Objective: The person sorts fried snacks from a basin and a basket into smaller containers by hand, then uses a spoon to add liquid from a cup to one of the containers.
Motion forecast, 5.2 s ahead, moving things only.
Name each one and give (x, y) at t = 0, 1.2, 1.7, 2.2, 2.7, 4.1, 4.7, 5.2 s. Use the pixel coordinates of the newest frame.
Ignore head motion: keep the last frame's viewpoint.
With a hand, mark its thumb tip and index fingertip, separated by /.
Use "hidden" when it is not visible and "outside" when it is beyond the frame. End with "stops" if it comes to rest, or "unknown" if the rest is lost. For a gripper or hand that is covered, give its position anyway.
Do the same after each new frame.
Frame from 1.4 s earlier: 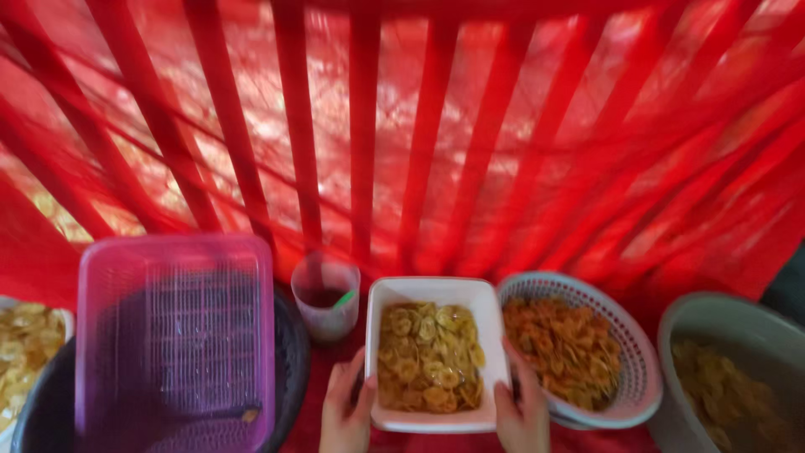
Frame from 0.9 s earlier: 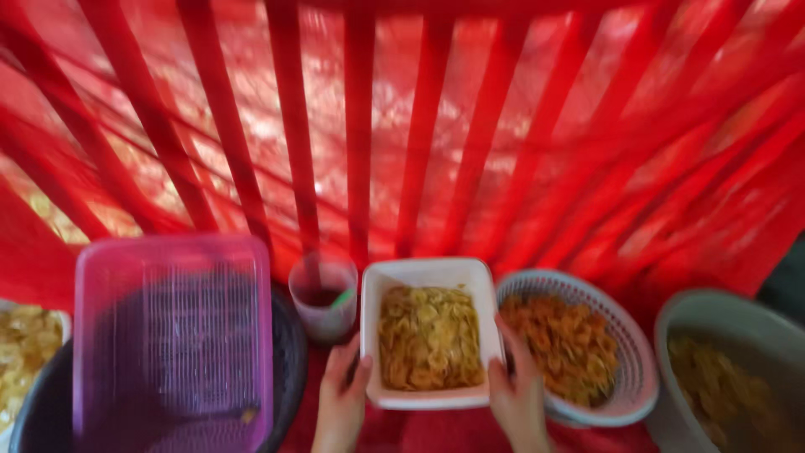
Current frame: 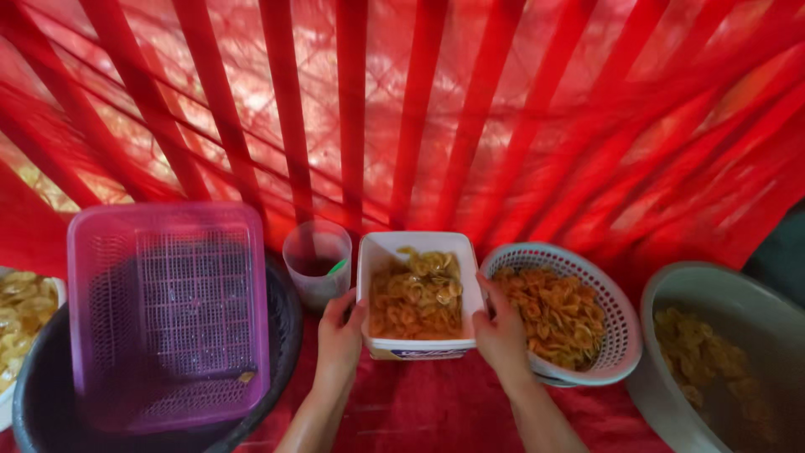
white square SkyFlakes cracker tub: (419, 293) (422, 286) (421, 284) (422, 285) (424, 288) (431, 296) (424, 281) (427, 278)
left hand: (363, 320)/(362, 306) (363, 310)/(362, 296) (361, 308)/(363, 296) (365, 305)/(365, 295) (365, 310)/(367, 297) (366, 295)/(363, 279) stops
right hand: (485, 330)/(485, 290) (488, 325)/(492, 291) (488, 326)/(491, 290) (489, 324)/(491, 289) (494, 330)/(496, 292) (494, 307)/(495, 267) (490, 316)/(492, 280) (494, 313)/(494, 275)

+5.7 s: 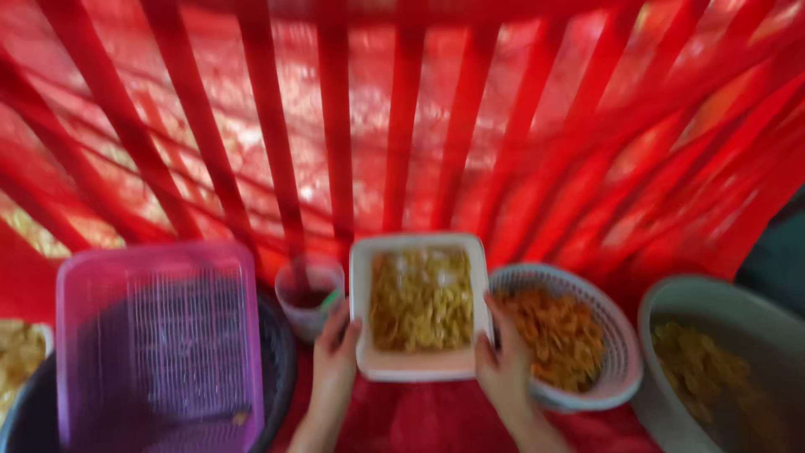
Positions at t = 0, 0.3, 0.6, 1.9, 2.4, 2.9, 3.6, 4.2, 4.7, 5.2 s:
white square SkyFlakes cracker tub: (420, 307) (416, 315) (412, 323) (411, 332) (413, 330) (413, 328) (421, 308) (415, 338) (414, 336) (414, 343)
left hand: (357, 323)/(358, 306) (354, 336)/(356, 322) (358, 337)/(360, 321) (358, 334)/(360, 318) (358, 334)/(363, 320) (357, 338)/(359, 321) (358, 328)/(358, 312) (357, 338)/(360, 325) (355, 333)/(361, 322) (358, 341)/(360, 328)
right hand: (483, 335)/(484, 297) (484, 354)/(485, 316) (483, 352)/(480, 315) (480, 345)/(478, 308) (483, 348)/(480, 309) (485, 350)/(483, 312) (487, 345)/(487, 306) (483, 351)/(480, 312) (480, 348)/(478, 311) (483, 355)/(480, 317)

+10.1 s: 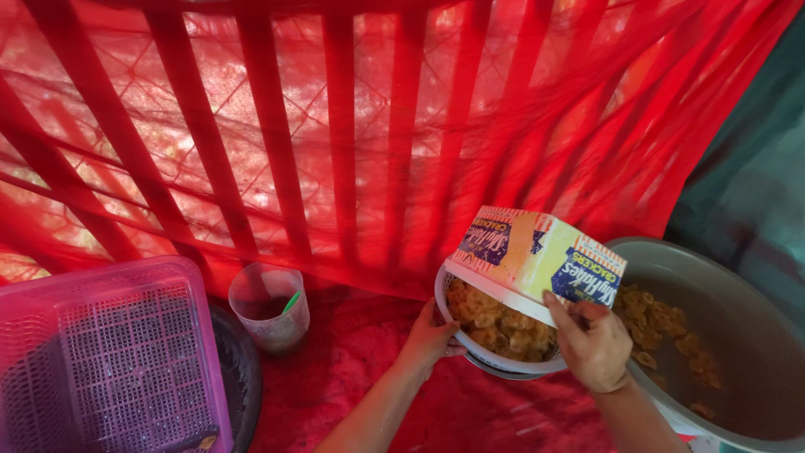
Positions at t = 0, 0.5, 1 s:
white square SkyFlakes cracker tub: (535, 262) (561, 263) (569, 255)
right hand: (566, 319)/(548, 298) (586, 317)/(561, 292) (597, 311)/(572, 283)

